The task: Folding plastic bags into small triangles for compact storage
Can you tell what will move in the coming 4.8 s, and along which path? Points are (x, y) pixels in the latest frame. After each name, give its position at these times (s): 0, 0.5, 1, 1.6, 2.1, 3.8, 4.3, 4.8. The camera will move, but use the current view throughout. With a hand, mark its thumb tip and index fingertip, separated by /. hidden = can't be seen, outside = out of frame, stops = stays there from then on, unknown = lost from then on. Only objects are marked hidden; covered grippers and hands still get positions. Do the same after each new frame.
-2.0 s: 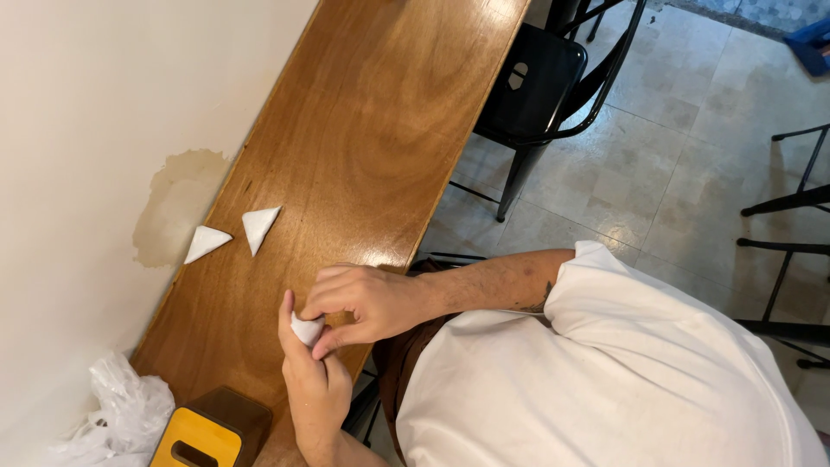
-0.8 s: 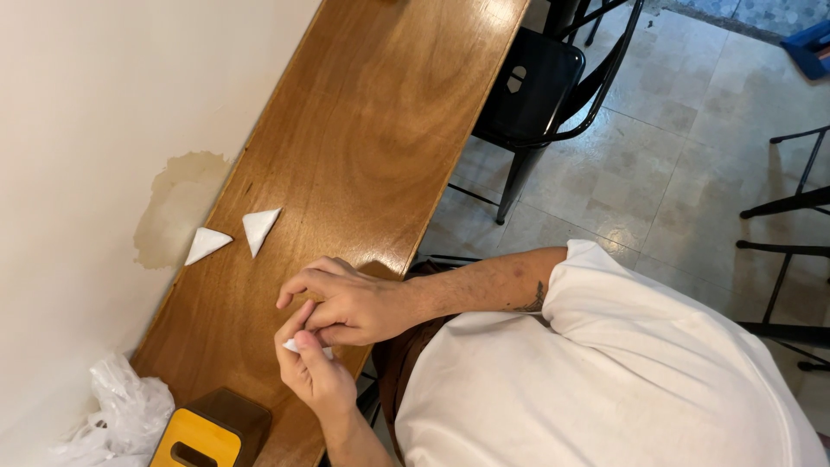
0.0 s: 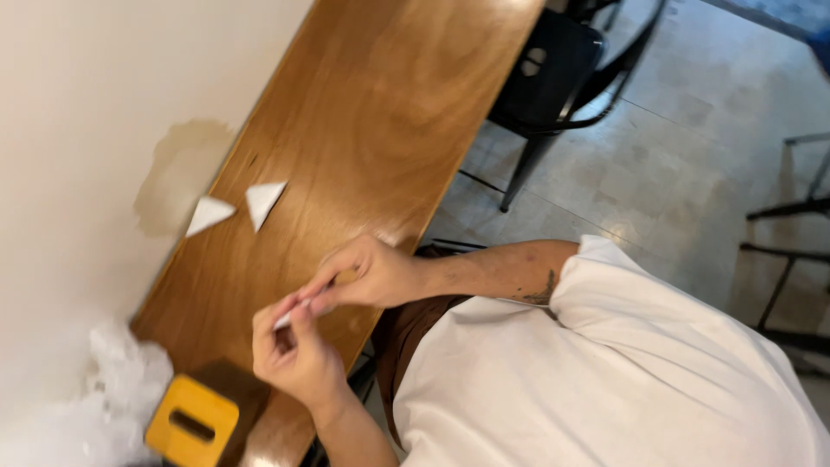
white folded plastic bag triangle: (290, 315) (298, 290) (243, 182) (251, 174) stops
translucent white plastic bag: (127, 367) (127, 367) (127, 367) (98, 345) (183, 290) (261, 297) (361, 302) (337, 343)
left hand: (299, 304)/(295, 304) (277, 311)/(242, 314) (162, 438)/(120, 455) (58, 391)/(57, 392) (142, 367)/(111, 367) (274, 428)/(223, 436) outside outside
right hand: (315, 312)/(303, 295) (284, 309)/(276, 291) (243, 231)/(201, 206) (223, 239)/(196, 190) (238, 313)/(210, 281) (271, 252)/(267, 255) (396, 197)/(398, 195) unknown

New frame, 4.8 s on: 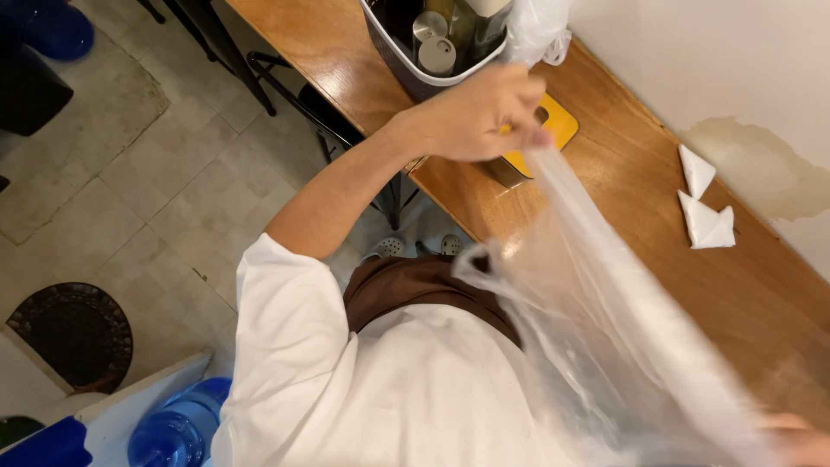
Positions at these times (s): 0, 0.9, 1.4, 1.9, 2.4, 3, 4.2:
translucent white plastic bag: (616, 331) (752, 288) (700, 261) (691, 250) (709, 285) (829, 256) (734, 285)
left hand: (549, 149)/(506, 152) (599, 262)/(589, 274) (640, 340)/(679, 329) (623, 330)/(651, 296) (817, 269)/(815, 230) outside (585, 212)/(591, 211)

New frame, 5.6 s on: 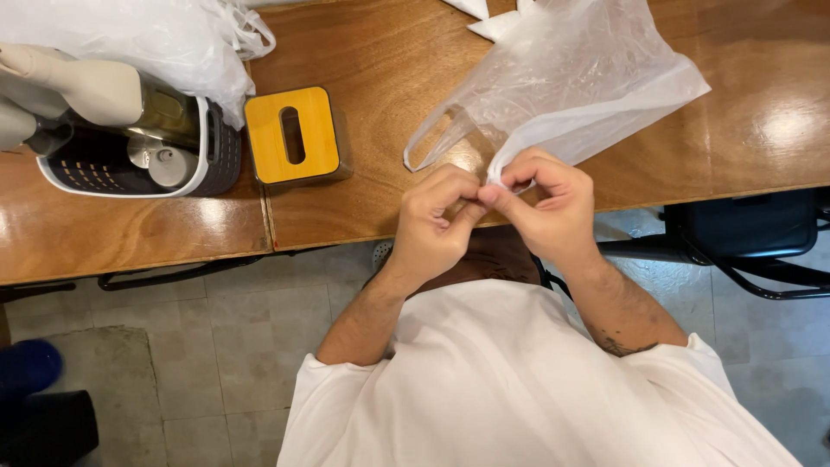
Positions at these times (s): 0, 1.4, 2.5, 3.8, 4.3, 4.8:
translucent white plastic bag: (577, 80) (554, 95) (564, 88) (539, 93) (533, 96) (540, 97)
left hand: (494, 194)/(485, 204) (419, 173)/(421, 168) (357, 178)/(375, 160) (383, 202)/(389, 194) (431, 193)/(411, 165) (422, 209)/(374, 181)
right hand: (481, 190)/(499, 188) (661, 140)/(672, 93) (730, 99)/(733, 105) (466, 172)/(466, 124) (474, 174)/(478, 120) (476, 175)/(482, 119)

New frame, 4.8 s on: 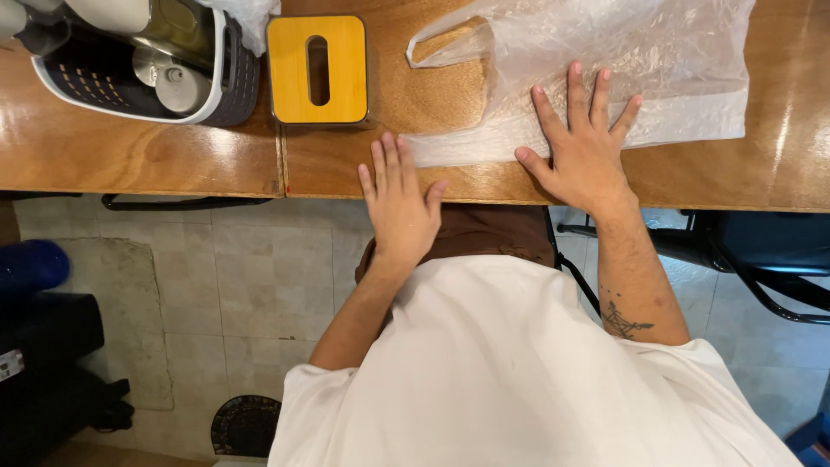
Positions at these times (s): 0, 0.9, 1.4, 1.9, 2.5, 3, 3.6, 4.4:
translucent white plastic bag: (610, 67) (590, 69) (639, 93) (708, 115) (667, 102) (638, 121) outside (674, 43)
left hand: (448, 178)/(400, 138) (411, 146)/(404, 165) (431, 167)/(421, 145) (546, 188)/(567, 143) (506, 172)/(476, 110) (495, 58)/(488, 56) (515, 72)/(460, 64) (510, 139)/(514, 106)
right hand: (515, 149)/(534, 84) (712, 78)/(725, 94) (783, 128)/(793, 128) (801, 138)/(813, 126) (757, 122)/(809, 88) (766, 55)/(768, 37) unknown

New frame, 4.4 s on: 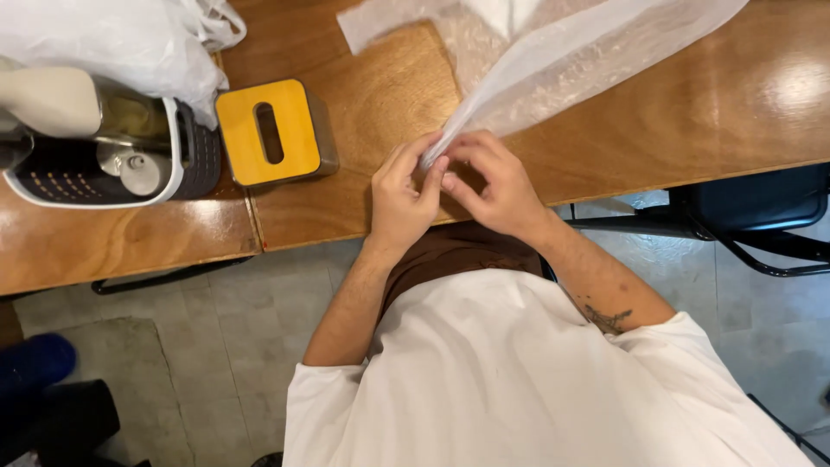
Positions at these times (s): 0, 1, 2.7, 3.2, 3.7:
translucent white plastic bag: (564, 52) (411, 39) (321, 99) (394, 59) (558, 68)
left hand: (445, 162)/(439, 133) (452, 170)/(439, 137) (424, 241)/(419, 235) (309, 229)/(311, 228) (386, 243)/(373, 236)
right hand: (442, 180)/(443, 158) (455, 155)/(461, 165) unknown

